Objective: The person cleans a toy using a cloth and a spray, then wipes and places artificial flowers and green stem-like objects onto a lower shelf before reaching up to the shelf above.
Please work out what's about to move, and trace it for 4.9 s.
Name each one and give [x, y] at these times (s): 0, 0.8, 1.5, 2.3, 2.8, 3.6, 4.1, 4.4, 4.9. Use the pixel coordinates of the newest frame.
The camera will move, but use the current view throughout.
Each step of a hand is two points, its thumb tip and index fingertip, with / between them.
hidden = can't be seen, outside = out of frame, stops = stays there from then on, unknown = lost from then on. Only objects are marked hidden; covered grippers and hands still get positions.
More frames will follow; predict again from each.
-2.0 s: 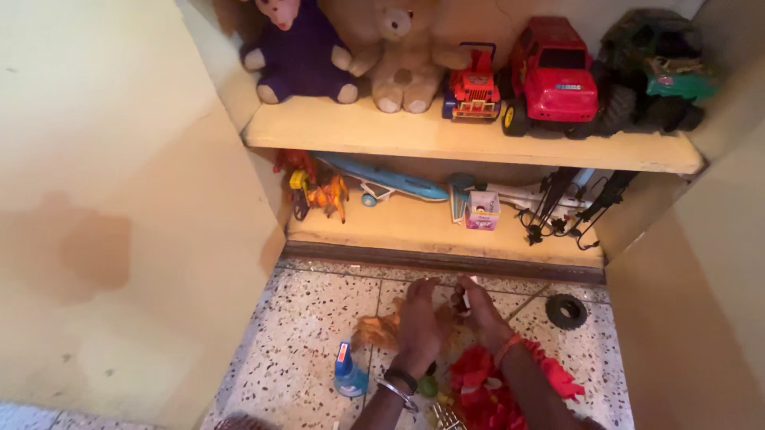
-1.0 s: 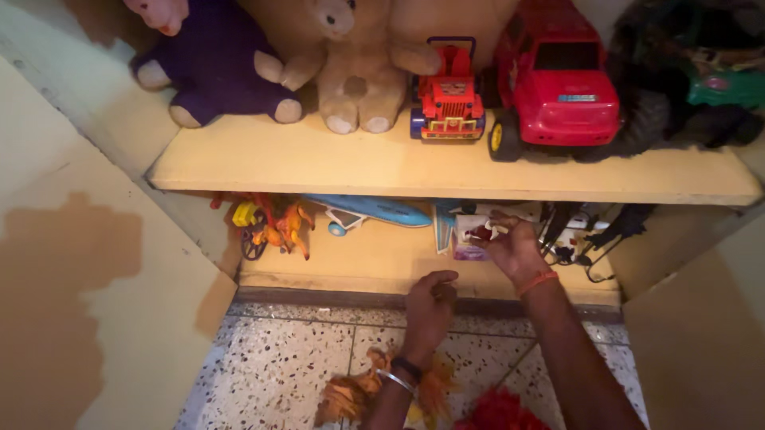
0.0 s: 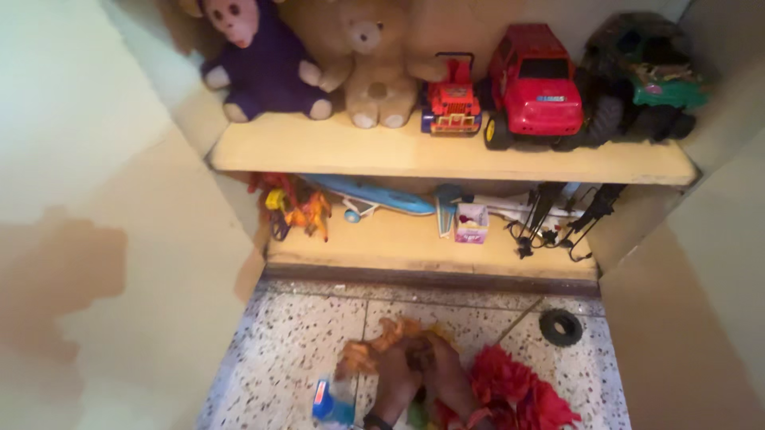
blue spray bottle: [331, 406] [331, 426] outside outside outside outside outside [316, 422] outside
round silver spinning top: hidden hidden hidden [430, 335] [436, 328] [427, 339] [417, 349] [407, 366] [438, 338]
left hand: [418, 359]/[424, 345] outside/[322, 397] outside/[334, 416] [413, 392]/[405, 410] [418, 382]/[420, 392] [406, 377]/[391, 410] [384, 394]/[374, 397] [343, 397]/[337, 385] [317, 410]/[305, 379]
right hand: [421, 352]/[417, 337] outside outside [449, 332]/[421, 314] [455, 304]/[421, 302] [409, 355]/[410, 322] [420, 333]/[408, 346] [413, 355]/[407, 359] [443, 343]/[438, 321]

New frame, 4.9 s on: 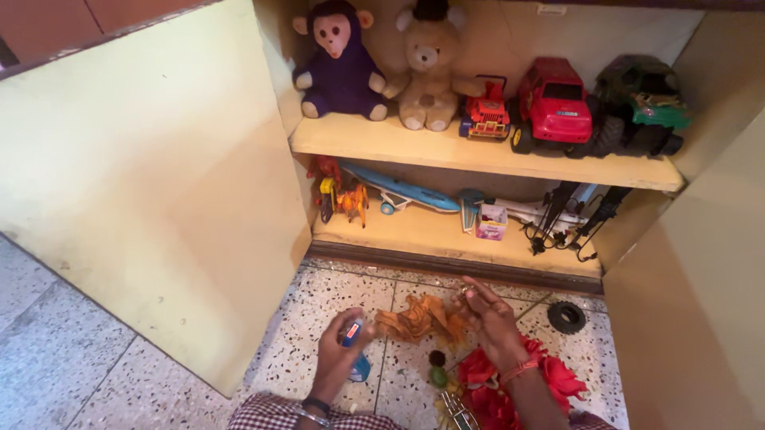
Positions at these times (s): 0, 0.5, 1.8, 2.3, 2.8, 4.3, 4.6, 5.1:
orange cloth: [415, 320] [438, 308] [465, 304] [462, 300] [472, 287] [457, 320] [457, 328] [464, 328]
round silver spinning top: [465, 293] [474, 305] hidden hidden hidden [480, 304] stops
left hand: [370, 330]/[359, 311] [420, 317]/[419, 304] [468, 315]/[465, 296] [454, 311]/[458, 292] [456, 279]/[477, 262] [475, 294]/[476, 298] [474, 302]/[472, 311] [473, 306]/[479, 310]
right hand: [470, 295]/[465, 281] [475, 306]/[471, 295] [472, 305]/[470, 286] [473, 288]/[467, 272] [492, 271]/[477, 269] [466, 313]/[478, 283] [468, 320]/[477, 289] [484, 319]/[483, 286]

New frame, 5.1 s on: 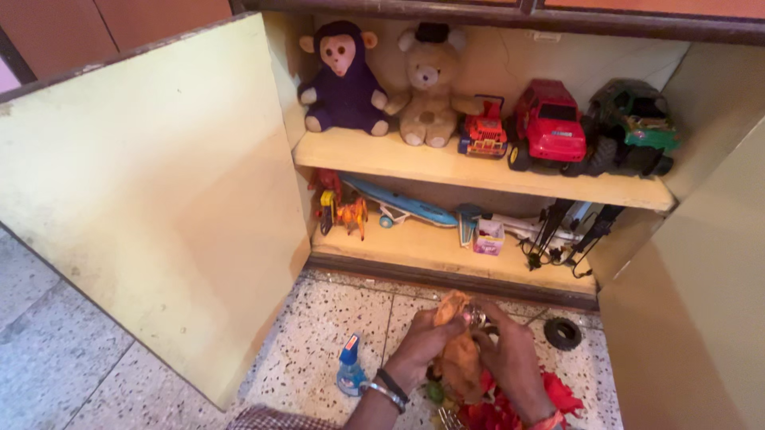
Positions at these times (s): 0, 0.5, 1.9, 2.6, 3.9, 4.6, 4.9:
orange cloth: [457, 340] [455, 314] [495, 342] [494, 342] [484, 373] [473, 384] [473, 384]
round silver spinning top: [473, 315] [490, 312] hidden hidden [494, 342] [491, 350] [490, 353]
left hand: [465, 319]/[471, 323] [451, 303]/[445, 326] [485, 340]/[486, 313] [484, 364]/[494, 333] [485, 333]/[492, 345] [485, 341]/[483, 359] [483, 343]/[486, 349]
right hand: [476, 332]/[475, 299] [488, 322]/[485, 306] [503, 347]/[491, 338] [502, 347]/[493, 334] [493, 353]/[498, 331] [481, 363]/[491, 330] [482, 366]/[492, 337]

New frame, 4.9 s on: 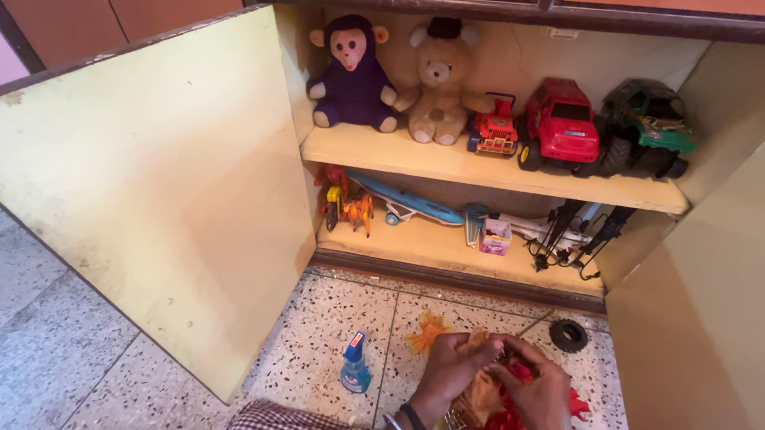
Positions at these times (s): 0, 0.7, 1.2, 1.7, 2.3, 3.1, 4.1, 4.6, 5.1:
orange cloth: [483, 385] [496, 342] [507, 378] [504, 374] [501, 378] [494, 385] [481, 329] [502, 324] [500, 331]
round silver spinning top: [500, 354] hidden hidden hidden [520, 367] [521, 357] [517, 337] [516, 327] [521, 329]
left hand: [494, 344]/[496, 350] [492, 327]/[492, 315] [517, 374]/[511, 359] [512, 358]/[494, 354] [505, 367]/[504, 358] [500, 359]/[501, 355] [475, 311]/[475, 299] [503, 356]/[499, 334] [503, 341]/[514, 329]
right hand: [491, 366]/[502, 338] [524, 355]/[516, 346] [531, 366]/[521, 349] [522, 373]/[517, 355] [522, 371]/[523, 361] [517, 363]/[523, 352] [532, 345]/[522, 327] [525, 338]/[523, 323] [530, 341]/[518, 328]

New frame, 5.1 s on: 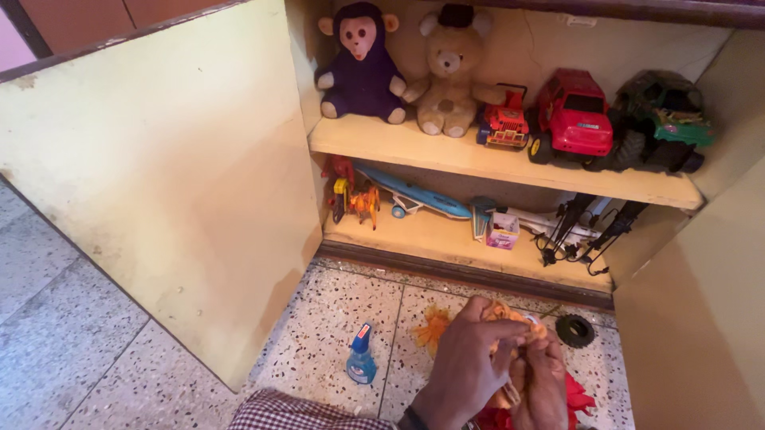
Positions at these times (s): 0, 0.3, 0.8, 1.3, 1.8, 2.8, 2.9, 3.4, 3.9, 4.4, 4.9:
orange cloth: [512, 328] [501, 319] [503, 321] [488, 365] [495, 370] [522, 351] [521, 353] [517, 357] [509, 368] [521, 371] [500, 399]
round silver spinning top: [531, 326] [520, 335] [516, 337] [511, 339] [511, 345] hidden hidden hidden [537, 351] [557, 344] [530, 349]
left hand: [514, 339]/[525, 327] [504, 333]/[509, 322] [517, 328]/[501, 305] [507, 329]/[484, 331] [504, 324]/[489, 338] [529, 364]/[531, 346] [528, 358]/[530, 343] [526, 358]/[518, 338] [513, 366]/[522, 341] [532, 360]/[515, 337] [526, 352]/[513, 368]
right hand: [540, 338]/[527, 325] [531, 340]/[523, 327] [512, 345]/[523, 317] [507, 354]/[521, 323] [515, 361]/[522, 331] [549, 359]/[537, 336] [546, 360]/[534, 339] [539, 359]/[530, 338] [527, 365]/[534, 337] [562, 362]/[560, 337] [528, 368]/[542, 341]

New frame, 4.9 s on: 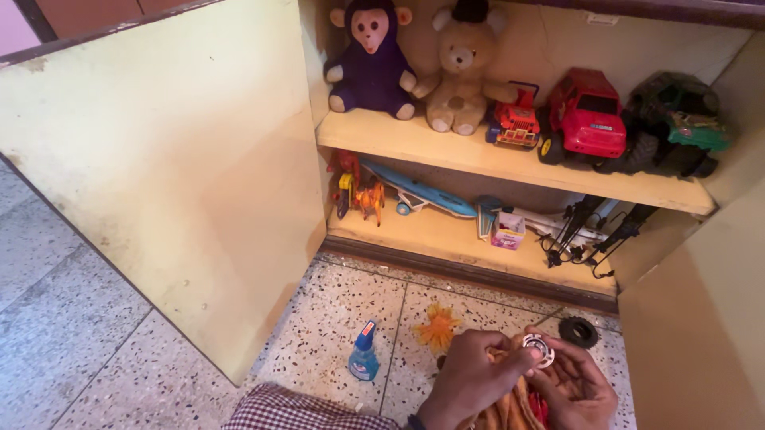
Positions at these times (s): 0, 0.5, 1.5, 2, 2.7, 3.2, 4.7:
orange cloth: [507, 400] [497, 392] [539, 368] [517, 378] [522, 380] [507, 371] [524, 372]
round silver spinning top: [537, 351] [522, 353] [564, 355] [543, 351] [546, 353] [535, 354] [544, 332]
left hand: [534, 354]/[520, 370] [520, 351]/[509, 355] [532, 368]/[540, 348] [518, 360]/[524, 353] [520, 366]/[526, 355] [513, 348]/[510, 336] [526, 348]/[524, 340]
right hand: [533, 370]/[547, 343] [513, 370]/[523, 333] [560, 366]/[554, 346] [541, 361]/[537, 340] [539, 364]/[537, 343] [528, 363]/[525, 339] [543, 342]/[538, 323]

